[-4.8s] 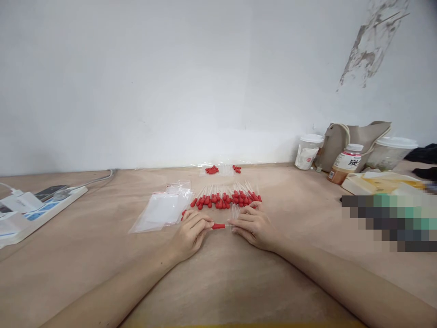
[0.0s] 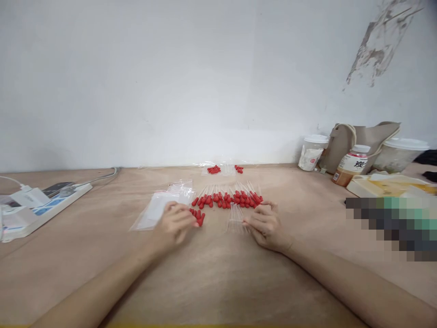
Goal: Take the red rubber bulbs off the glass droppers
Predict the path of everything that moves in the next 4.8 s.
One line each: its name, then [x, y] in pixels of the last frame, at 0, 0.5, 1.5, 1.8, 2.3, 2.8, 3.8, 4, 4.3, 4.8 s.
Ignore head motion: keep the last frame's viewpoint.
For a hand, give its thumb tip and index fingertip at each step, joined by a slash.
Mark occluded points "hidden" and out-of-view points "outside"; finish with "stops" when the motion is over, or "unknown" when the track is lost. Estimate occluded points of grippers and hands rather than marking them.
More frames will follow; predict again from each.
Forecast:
red rubber bulb: [192, 217] [184, 204] hidden hidden hidden hidden hidden hidden hidden hidden
clear glass dropper tube: [240, 222] [241, 208] hidden hidden hidden hidden hidden hidden hidden hidden
red rubber bulb: hidden hidden hidden [204, 200] [205, 208] [219, 228] [221, 236] [196, 224] [180, 197] [182, 212]
clear glass dropper tube: hidden hidden hidden [207, 190] [216, 198] [234, 228] [231, 236] [244, 219] [234, 210] [228, 218]
left hand: [197, 222]/[199, 225] [183, 206]/[185, 198] [196, 203]/[191, 204] [207, 202]/[201, 201] [200, 212]/[200, 214] [210, 229]/[212, 229] [216, 237]/[215, 242] [198, 224]/[203, 224] [178, 202]/[183, 197] [182, 206]/[181, 209]
right hand: [243, 226]/[241, 229] [248, 212]/[244, 211] [243, 211]/[241, 209] [246, 208]/[244, 210] [242, 217]/[242, 200] [236, 230]/[229, 223] [238, 234]/[236, 237] [246, 223]/[243, 224] [240, 216]/[235, 214] [224, 219]/[228, 223]

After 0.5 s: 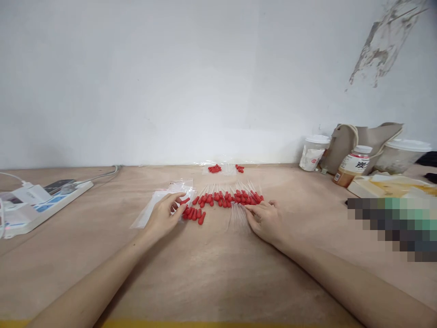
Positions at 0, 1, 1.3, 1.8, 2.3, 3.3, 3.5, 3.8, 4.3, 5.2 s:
red rubber bulb: hidden hidden [205, 198] [206, 205] [220, 225] [222, 234] [197, 222] [182, 195] [183, 209] hidden
clear glass dropper tube: hidden hidden [208, 188] [217, 196] [235, 225] [232, 234] [245, 217] [235, 208] [229, 216] hidden
left hand: [184, 204]/[186, 195] [197, 200]/[192, 202] [209, 199]/[202, 199] [201, 210]/[202, 212] [211, 226]/[213, 227] [217, 234]/[217, 239] [199, 221]/[204, 222] [180, 200]/[184, 194] [183, 203]/[183, 206] [199, 198]/[191, 201]
right hand: [249, 210]/[245, 210] [244, 209]/[242, 207] [248, 206]/[245, 208] [243, 215]/[243, 198] [237, 227]/[231, 221] [239, 232]/[237, 234] [247, 220]/[244, 222] [241, 214]/[236, 212] [225, 217]/[229, 221] [230, 225]/[232, 213]

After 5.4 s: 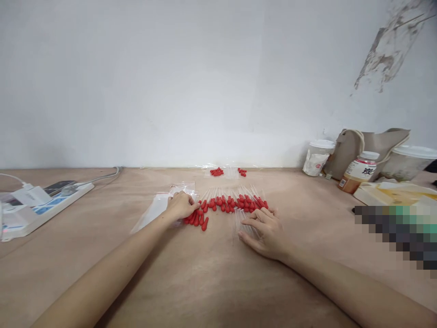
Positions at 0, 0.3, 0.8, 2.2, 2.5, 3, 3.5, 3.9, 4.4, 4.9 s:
red rubber bulb: [199, 204] [197, 200] [217, 230] [207, 226] [174, 195] [183, 213] hidden hidden hidden hidden
clear glass dropper tube: [205, 194] [209, 189] [233, 231] [243, 224] [236, 211] [230, 225] hidden hidden hidden hidden
red rubber bulb: hidden hidden hidden hidden [204, 204] [204, 204] [204, 204] [208, 201] [212, 225] [218, 230]
clear glass dropper tube: hidden hidden hidden hidden hidden hidden [209, 193] [211, 192] [229, 227] [232, 231]
left hand: [201, 202]/[194, 207] [197, 203]/[194, 206] [213, 232]/[212, 232] [203, 226]/[210, 223] [174, 199]/[177, 194] [185, 207]/[184, 210] [201, 207]/[201, 210] [214, 199]/[208, 204] [206, 225]/[206, 226] [220, 234]/[223, 226]
right hand: [242, 230]/[243, 223] [246, 226]/[244, 213] [239, 236]/[234, 224] [253, 225]/[249, 226] [242, 217]/[236, 216] [223, 233]/[230, 230] [232, 233]/[236, 219] [261, 215]/[258, 211] [242, 230]/[237, 213] [236, 232]/[231, 229]

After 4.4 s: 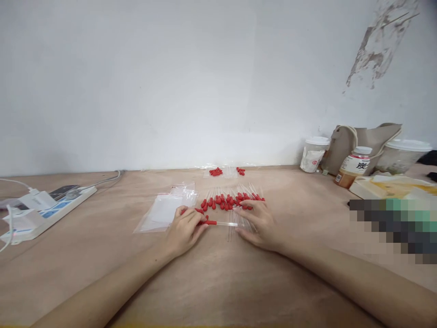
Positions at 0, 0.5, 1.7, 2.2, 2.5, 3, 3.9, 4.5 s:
red rubber bulb: [211, 222] [217, 227] [187, 198] [183, 211] [184, 212] hidden hidden hidden
clear glass dropper tube: [227, 224] [230, 228] [235, 212] [225, 223] [226, 233] hidden hidden hidden
red rubber bulb: hidden hidden hidden hidden hidden [205, 204] [215, 225] [222, 237]
clear glass dropper tube: hidden hidden hidden hidden hidden [208, 194] [230, 225] [232, 237]
left hand: [206, 223]/[205, 224] [219, 231]/[222, 223] [185, 203]/[191, 196] [189, 206]/[187, 207] [184, 204]/[184, 205] [207, 199]/[200, 205] [215, 228]/[218, 225] [223, 237]/[220, 240]
right hand: [240, 226]/[235, 210] [234, 229]/[229, 226] [242, 216]/[236, 216] [221, 228]/[225, 230] [215, 244]/[222, 231] [242, 235]/[243, 233] [238, 229]/[230, 219] [239, 236]/[238, 239]

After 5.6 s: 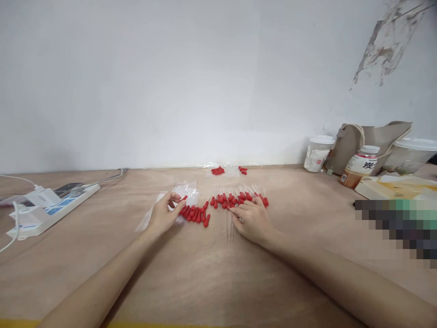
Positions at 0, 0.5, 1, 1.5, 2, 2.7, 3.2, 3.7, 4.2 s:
red rubber bulb: [184, 199] [185, 210] hidden hidden hidden hidden hidden hidden hidden
clear glass dropper tube: [231, 210] [226, 224] hidden hidden hidden hidden hidden hidden hidden
red rubber bulb: [206, 206] [206, 206] [206, 206] [207, 202] [206, 219] [219, 227] [220, 233] [183, 198] [185, 209]
clear glass dropper tube: hidden hidden [210, 195] [210, 192] [222, 216] [233, 227] [230, 234] [235, 211] [221, 224]
left hand: [185, 202]/[180, 201] [186, 202]/[183, 207] [205, 202]/[200, 203] [206, 197]/[202, 204] [206, 222]/[204, 223] [221, 232]/[223, 223] [219, 231]/[219, 234] [184, 202]/[186, 198] [185, 204]/[184, 205]
right hand: [234, 213]/[232, 215] [217, 240]/[225, 221] [258, 217]/[258, 220] [261, 219]/[258, 220] [250, 228]/[246, 211] [233, 229]/[231, 228] [236, 233]/[235, 235] [244, 216]/[237, 213] [220, 226]/[226, 227]

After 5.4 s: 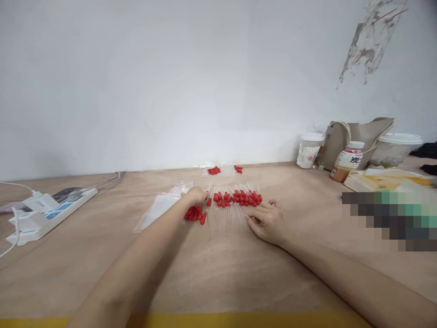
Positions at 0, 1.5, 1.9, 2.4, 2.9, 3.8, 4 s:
red rubber bulb: [206, 196] [221, 235] [206, 227] [175, 197] [174, 207] stops
clear glass dropper tube: [211, 188] [230, 235] [243, 224] [231, 208] [219, 223] hidden hidden
left hand: [212, 191]/[205, 197] [220, 234]/[218, 236] [208, 228]/[212, 229] [173, 200]/[171, 194] [177, 202]/[175, 203] [209, 196]/[203, 204] [204, 203]/[201, 205]
right hand: [249, 216]/[251, 221] [235, 232]/[232, 234] [248, 224]/[246, 226] [235, 212]/[230, 212] [210, 237]/[221, 226] [250, 214]/[247, 217] [250, 215]/[246, 205]

